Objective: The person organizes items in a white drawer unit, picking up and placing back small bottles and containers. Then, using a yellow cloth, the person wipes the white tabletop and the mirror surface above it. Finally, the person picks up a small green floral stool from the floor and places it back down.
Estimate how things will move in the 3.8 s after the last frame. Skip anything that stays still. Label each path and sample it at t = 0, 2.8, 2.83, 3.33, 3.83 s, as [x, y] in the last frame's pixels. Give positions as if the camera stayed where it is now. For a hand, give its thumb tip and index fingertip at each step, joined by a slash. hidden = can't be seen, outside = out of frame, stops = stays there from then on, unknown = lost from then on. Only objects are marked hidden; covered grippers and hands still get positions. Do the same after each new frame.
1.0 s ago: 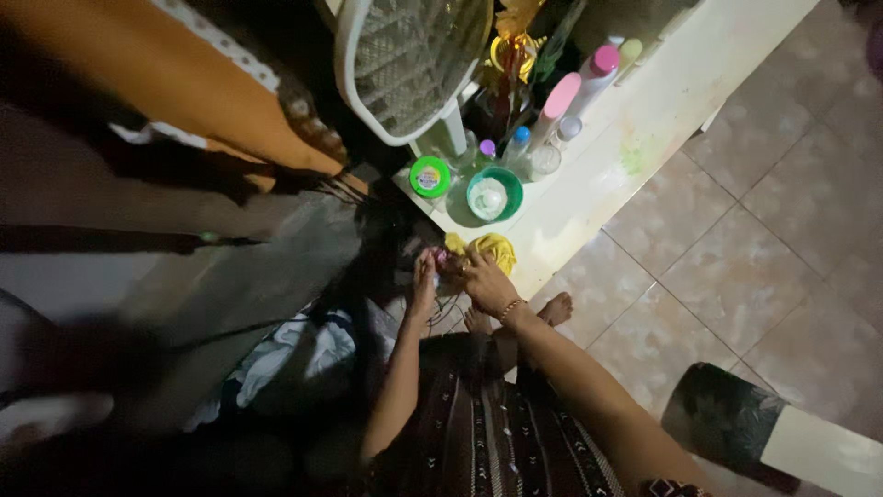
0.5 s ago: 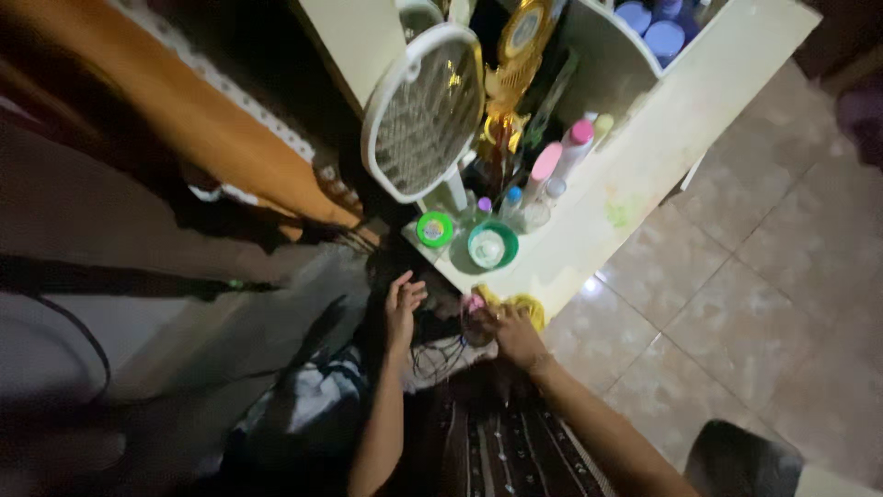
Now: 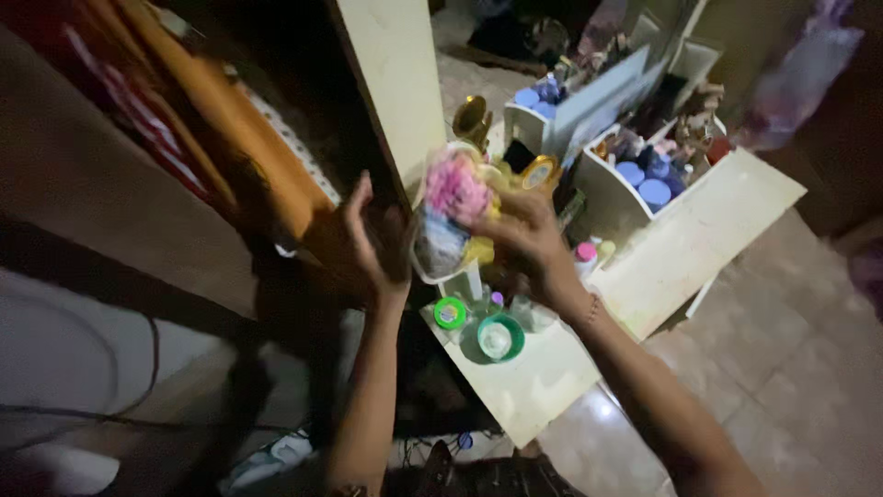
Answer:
yellow cloth with pink and blue print: [458, 210] outside outside outside outside
left hand: [393, 216]/[377, 196] [397, 107]/[374, 107] [397, 107]/[375, 106] [398, 92]/[329, 82] [387, 105]/[309, 92]
right hand: [487, 257]/[465, 232] outside outside outside outside

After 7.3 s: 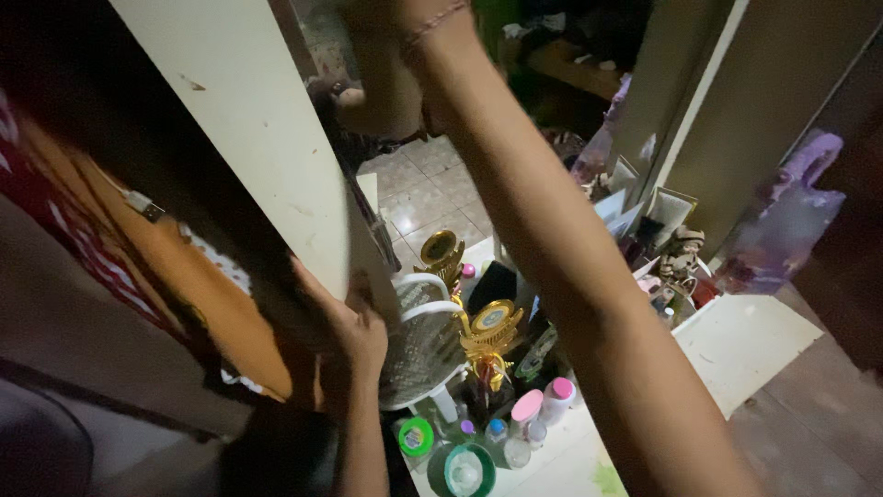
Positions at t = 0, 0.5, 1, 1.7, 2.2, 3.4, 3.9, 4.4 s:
yellow cloth with pink and blue print: hidden [414, 164] [499, 159] [595, 153] [457, 131] [587, 147] [501, 135] [366, 117]
left hand: [360, 275]/[292, 257] [338, 284]/[271, 266] [343, 292]/[277, 269] [345, 287]/[268, 269] [346, 281]/[262, 268] [346, 293]/[261, 275] stops

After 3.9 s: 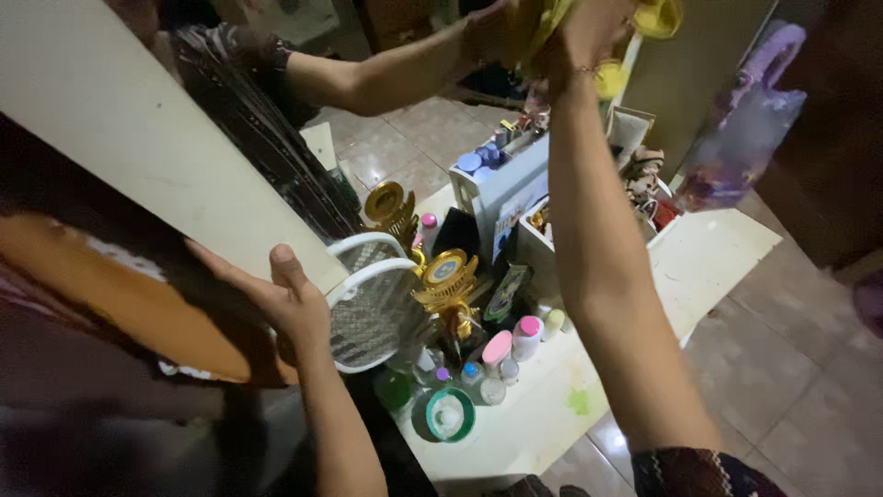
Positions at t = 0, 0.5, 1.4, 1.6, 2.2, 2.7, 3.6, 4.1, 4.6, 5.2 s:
yellow cloth with pink and blue print: [417, 62] [258, 56] [378, 144] [395, 185] [594, 288] [641, 347] outside [580, 455] outside outside
left hand: [280, 251]/[193, 248] [279, 251]/[190, 249] [273, 265]/[187, 264] [281, 278]/[196, 273] [304, 291]/[220, 290] [293, 299]/[222, 305] unknown

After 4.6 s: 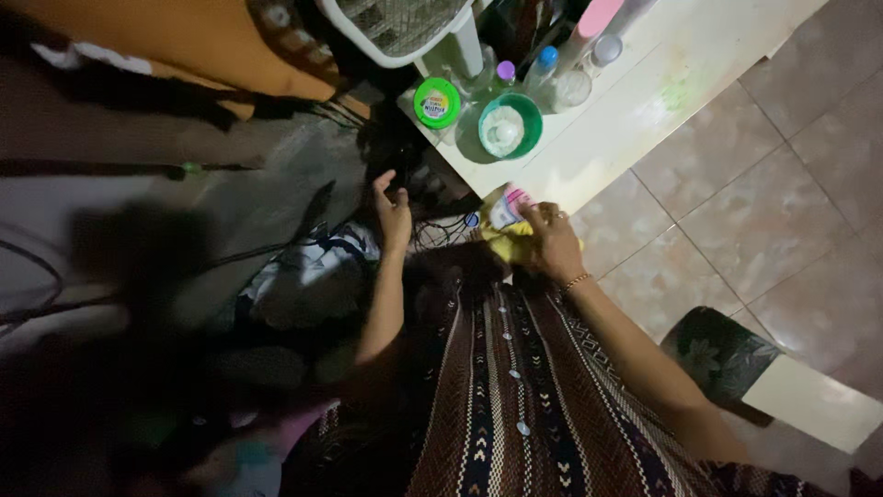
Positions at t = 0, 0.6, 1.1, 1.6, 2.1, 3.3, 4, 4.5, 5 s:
yellow cloth with pink and blue print: [513, 225] [586, 187] [574, 212] [558, 195] [475, 245] [511, 179] [483, 113] stops
left hand: [404, 184]/[391, 170] [412, 202]/[408, 187] [418, 207]/[414, 190] [418, 210]/[417, 194] [433, 209]/[420, 184] [517, 239]/[535, 208] [731, 325]/[704, 334] [760, 384]/[783, 369] [798, 368]/[809, 349]
right hand: [539, 240]/[524, 206] [594, 197]/[606, 172] [594, 217]/[609, 191] [550, 217]/[564, 187] [490, 249]/[490, 227] [568, 235]/[580, 217] [734, 390]/[701, 396] [756, 420]/[752, 416] [785, 439]/[774, 442]

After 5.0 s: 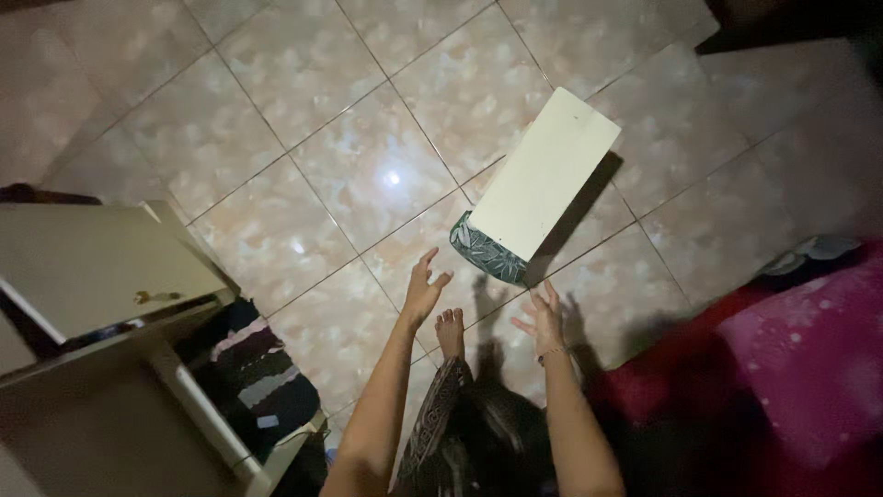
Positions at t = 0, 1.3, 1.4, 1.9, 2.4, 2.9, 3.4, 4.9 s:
small stool with green floral seat and cream sides: [535, 186] [563, 146] [556, 148] [501, 233] [498, 234] [487, 220] [456, 212] [264, 326]
left hand: [451, 274]/[436, 248] [504, 160]/[496, 157] [501, 162]/[493, 162] [461, 198]/[464, 212] [435, 187]/[446, 195] [429, 216]/[449, 212] [419, 257]/[417, 254] [237, 386]/[247, 380]
right hand: [532, 291]/[545, 279] [565, 181]/[564, 192] [565, 182]/[563, 195] [541, 180]/[528, 200] [517, 167]/[508, 177] [500, 165]/[492, 177] [485, 196]/[472, 207] [290, 311]/[288, 324]

